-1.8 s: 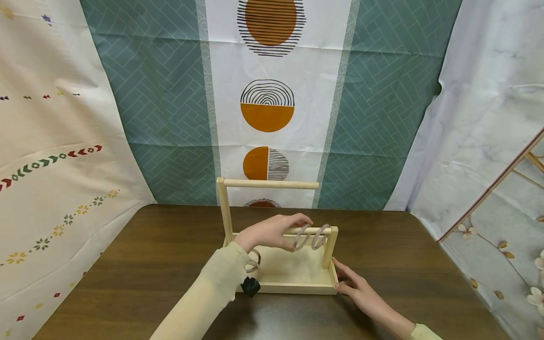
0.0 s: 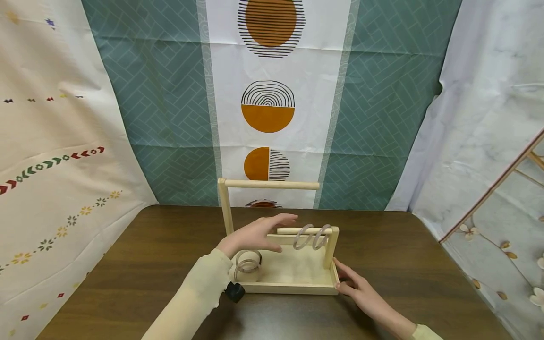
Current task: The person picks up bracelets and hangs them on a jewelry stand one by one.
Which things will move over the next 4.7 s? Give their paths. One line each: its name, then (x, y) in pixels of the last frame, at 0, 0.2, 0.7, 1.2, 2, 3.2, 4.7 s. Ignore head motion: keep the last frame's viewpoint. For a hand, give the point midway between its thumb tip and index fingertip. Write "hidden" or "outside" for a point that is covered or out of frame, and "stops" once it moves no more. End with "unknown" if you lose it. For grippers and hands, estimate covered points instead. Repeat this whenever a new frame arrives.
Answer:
left hand: (288, 234) (285, 233) (272, 236) (257, 242) (233, 251) (221, 263) (221, 265)

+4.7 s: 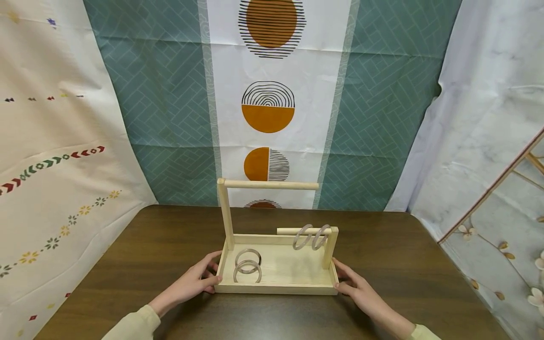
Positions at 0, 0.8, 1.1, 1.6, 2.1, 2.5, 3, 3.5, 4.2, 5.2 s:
right hand: (332, 272) (332, 273) (330, 273) (315, 274) (287, 274) (268, 274) (256, 273) (244, 275) (237, 273) (243, 279)

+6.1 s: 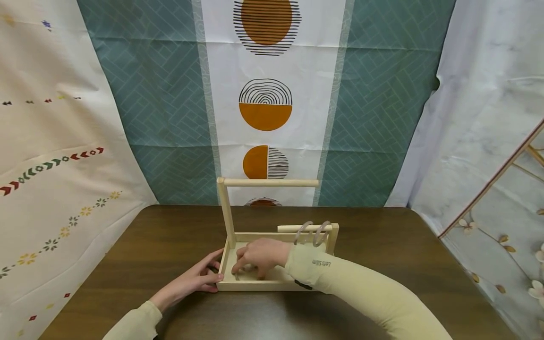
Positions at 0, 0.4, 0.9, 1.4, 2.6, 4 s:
translucent pale pink bangle bracelet: (247, 270) (245, 270) (242, 268) (240, 265) (241, 260) (272, 210)
right hand: (243, 277) (241, 277) (238, 275) (234, 269) (233, 263) (266, 211)

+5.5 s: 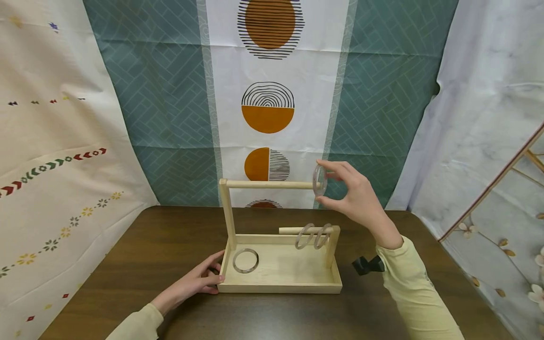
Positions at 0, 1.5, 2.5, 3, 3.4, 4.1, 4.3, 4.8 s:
translucent pale pink bangle bracelet: (320, 180) (316, 187) (301, 190) (294, 185) (285, 185) (265, 188) (260, 187) (250, 189)
right hand: (316, 181) (313, 187) (297, 190) (290, 187) (281, 188) (261, 192) (256, 192) (245, 190)

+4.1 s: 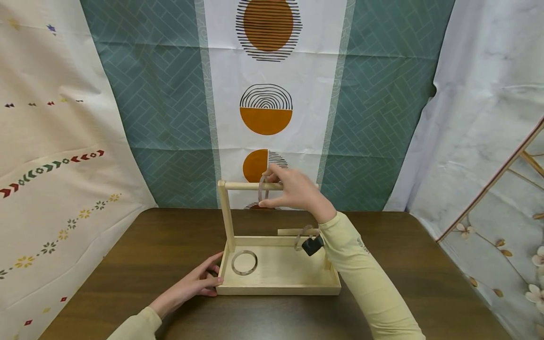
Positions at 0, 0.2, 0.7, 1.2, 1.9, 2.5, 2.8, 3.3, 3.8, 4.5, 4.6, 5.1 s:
translucent pale pink bangle bracelet: (264, 189) (258, 189) (249, 190) (246, 192) (243, 193) stops
right hand: (260, 193) (255, 194) (243, 192) (242, 193) (239, 195) (238, 196) (238, 195) stops

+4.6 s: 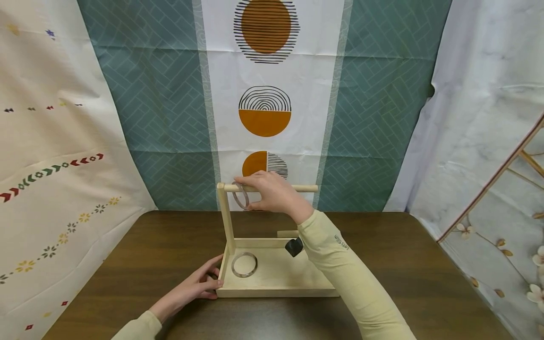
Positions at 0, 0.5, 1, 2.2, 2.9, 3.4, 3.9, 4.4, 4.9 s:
right hand: (237, 195) (239, 194) (242, 194) (238, 212) (232, 242) (233, 260) (233, 266) stops

